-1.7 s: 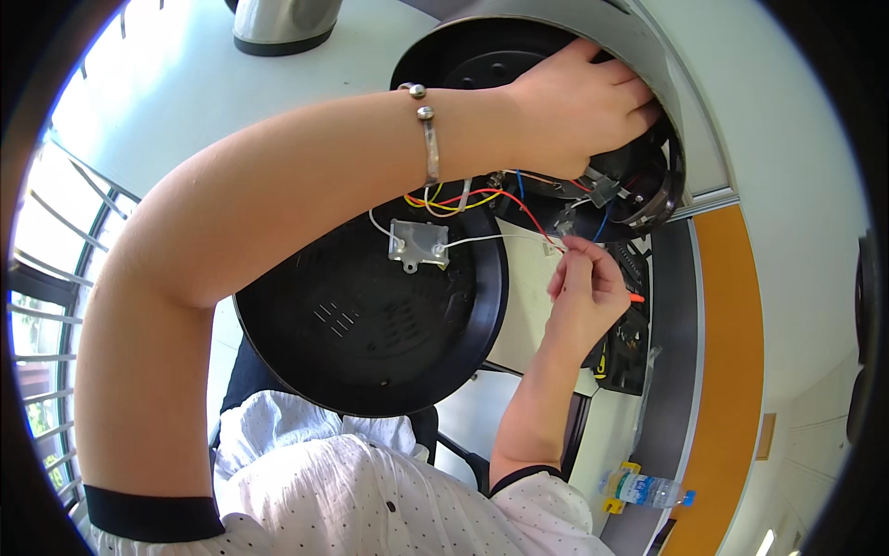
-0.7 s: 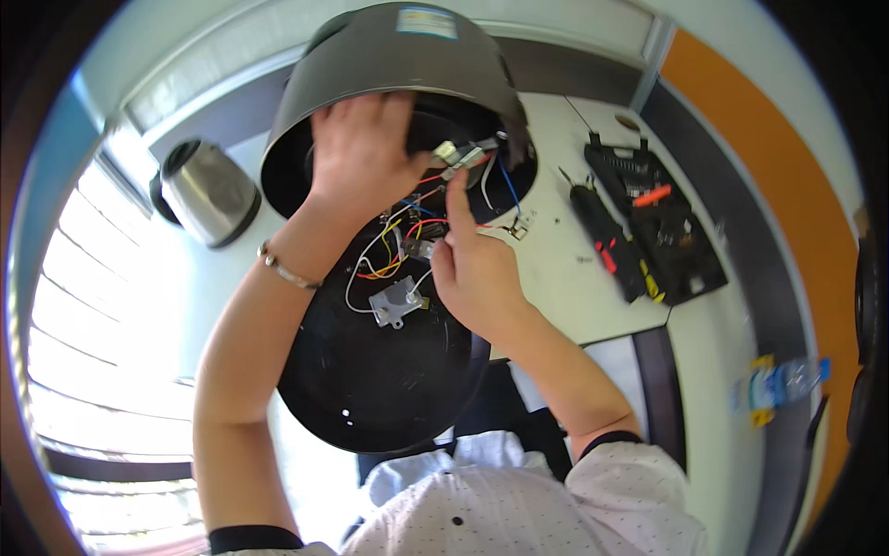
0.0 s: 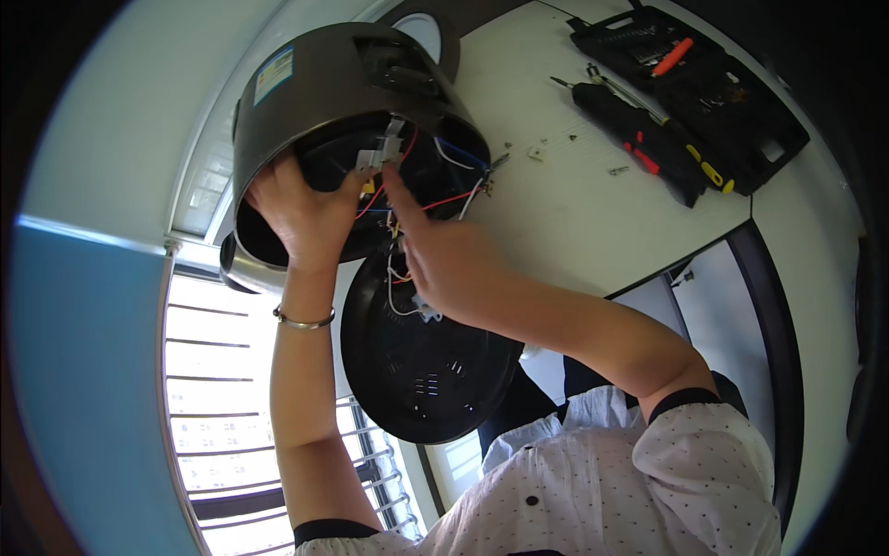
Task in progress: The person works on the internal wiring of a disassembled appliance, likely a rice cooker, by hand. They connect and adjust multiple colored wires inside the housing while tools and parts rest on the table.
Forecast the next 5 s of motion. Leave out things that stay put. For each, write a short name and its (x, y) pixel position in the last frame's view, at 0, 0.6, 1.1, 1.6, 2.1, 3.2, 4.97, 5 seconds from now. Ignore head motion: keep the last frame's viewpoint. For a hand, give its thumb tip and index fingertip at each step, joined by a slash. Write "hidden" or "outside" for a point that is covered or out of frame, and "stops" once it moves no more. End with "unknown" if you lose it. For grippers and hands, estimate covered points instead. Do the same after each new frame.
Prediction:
small metal bracket: (400, 242) (396, 184) (387, 177) (391, 173) (389, 173) (404, 176) (398, 170) (398, 172)
right hand: (412, 245)/(398, 172) (390, 161)/(404, 171) (390, 159)/(405, 169) (392, 156)/(402, 161) (390, 157)/(404, 172) (413, 189)/(399, 171) (419, 181)/(399, 164) (421, 180)/(400, 163)

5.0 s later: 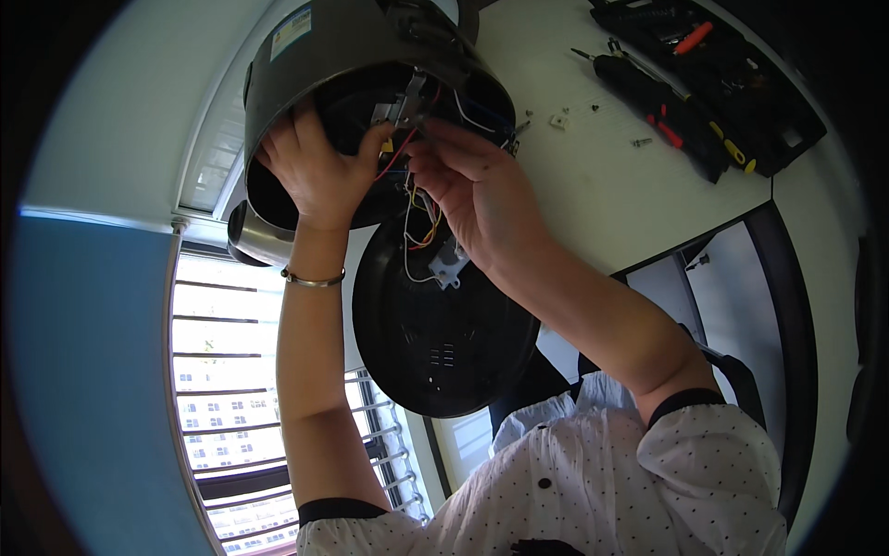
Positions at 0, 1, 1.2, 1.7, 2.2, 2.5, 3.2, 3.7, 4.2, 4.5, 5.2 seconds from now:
small metal bracket: (420, 131) (407, 132) (404, 135) (403, 137) (402, 134) (405, 128) (410, 129) (418, 133) (421, 129) (417, 128) (409, 136)
right hand: (444, 139)/(422, 123) (433, 140)/(418, 125) (430, 146)/(415, 129) (425, 139)/(410, 128) (426, 140)/(409, 127) (429, 131)/(411, 120) (428, 124)/(405, 125) (431, 120)/(407, 122) (432, 117)/(412, 124) (430, 118)/(412, 122) (423, 119)/(406, 125)

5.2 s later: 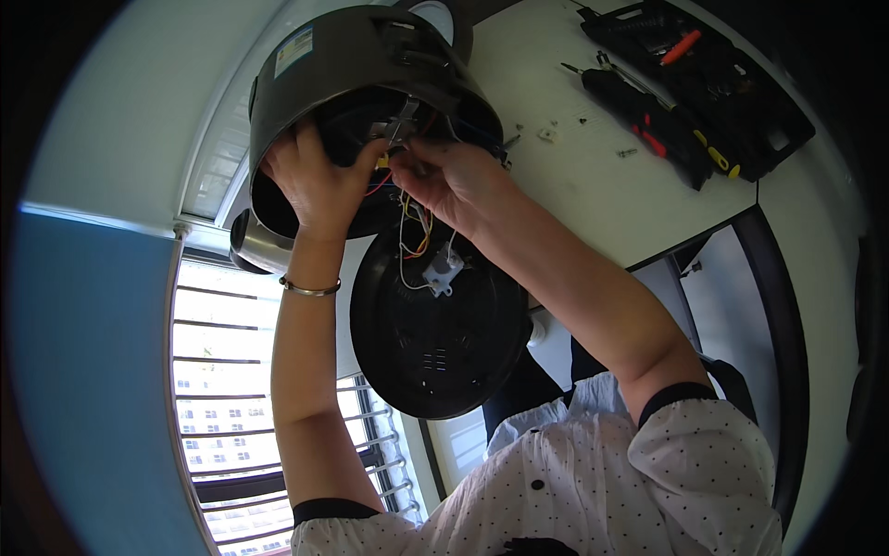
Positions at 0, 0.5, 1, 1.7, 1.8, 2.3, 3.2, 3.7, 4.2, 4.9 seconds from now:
small metal bracket: (403, 152) (412, 152) (418, 146) (428, 137) (430, 137) (436, 156) (425, 160) (421, 163) (409, 164) (414, 167)
dark rice cooker housing: (371, 114) (366, 111) (365, 107) (340, 123) (341, 123) (350, 113) (370, 110) stops
left hand: (383, 142)/(306, 99) (383, 144)/(310, 103) (387, 145)/(318, 100) (392, 148)/(335, 96) (391, 141)/(336, 92) (402, 153)/(339, 96) (383, 140)/(319, 95) (383, 139)/(320, 97) (380, 138)/(314, 98) (381, 138)/(326, 91)
right hand: (416, 135)/(400, 142) (417, 135)/(397, 142) (419, 136)/(400, 144) (430, 129)/(415, 137) (431, 126)/(416, 134) (433, 130)/(414, 135) (414, 129)/(394, 140) (415, 131)/(397, 161) (407, 132)/(393, 159) (404, 136)/(402, 160)

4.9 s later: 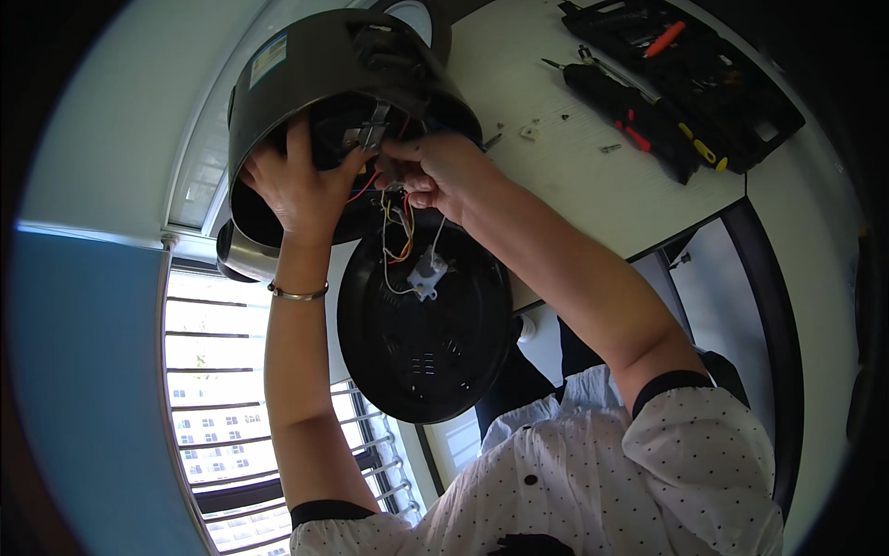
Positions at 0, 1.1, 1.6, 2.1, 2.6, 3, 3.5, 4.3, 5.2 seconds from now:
small metal bracket: (393, 172) (389, 164) (392, 164) (395, 165) (394, 169) (391, 175) (387, 173) (405, 123) (394, 156)
right hand: (381, 141)/(381, 166) (385, 133)/(379, 157) (383, 135)/(385, 157) (387, 134)/(387, 159) (386, 138)/(397, 154) (394, 147)/(389, 165) (391, 148)/(390, 159) (403, 125)/(399, 122) (405, 131)/(402, 135)

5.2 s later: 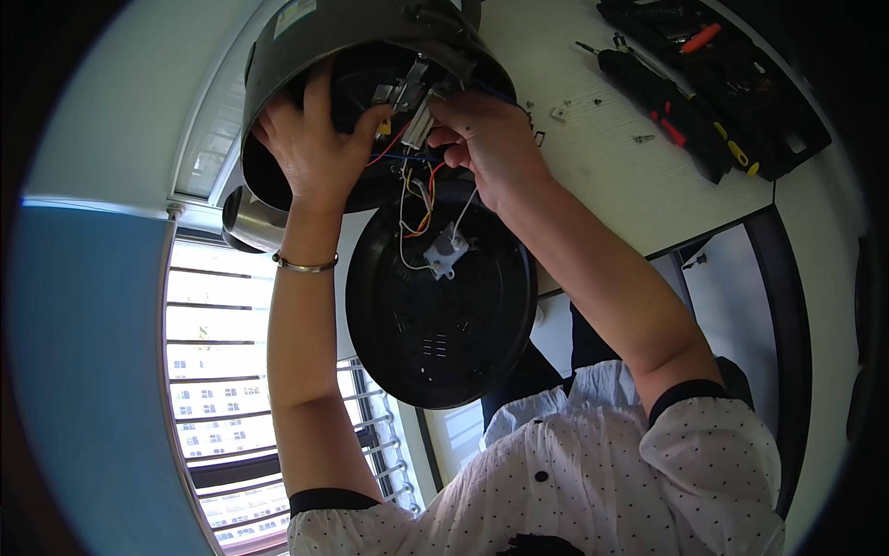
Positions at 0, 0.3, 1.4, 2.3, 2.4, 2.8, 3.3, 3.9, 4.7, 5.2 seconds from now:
small metal bracket: (420, 125) (409, 127) (417, 140) (418, 163) (419, 164) (415, 169) (444, 169) (431, 142) (432, 140) (436, 126)
right hand: (433, 100)/(429, 104) (422, 102)/(421, 111) (414, 108)/(417, 133) (404, 133)/(410, 155) (404, 134)/(410, 157) (400, 145)/(412, 163) (438, 166)/(423, 163) (428, 138)/(422, 137) (447, 130)/(423, 121) (450, 120)/(426, 109)

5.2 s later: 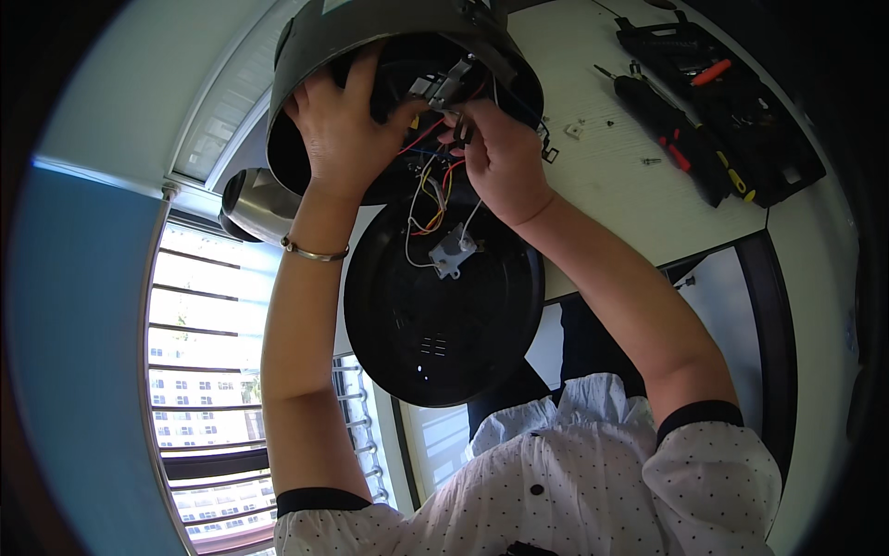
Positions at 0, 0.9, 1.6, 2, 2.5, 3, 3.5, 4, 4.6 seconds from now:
small metal bracket: (460, 128) (473, 117) (458, 123) (466, 123) (478, 101) (479, 89) (480, 86) (477, 79) (473, 83)
left hand: (420, 102)/(385, 35) (432, 110)/(385, 38) (433, 109)/(382, 34) stops
right hand: (474, 123)/(452, 109) (458, 111)/(462, 102) (466, 125)/(460, 113) (473, 125)/(470, 107) (461, 97)/(462, 112) (465, 87)/(475, 102) (467, 87)/(479, 95) (468, 78)/(472, 94) (466, 79)/(471, 93)

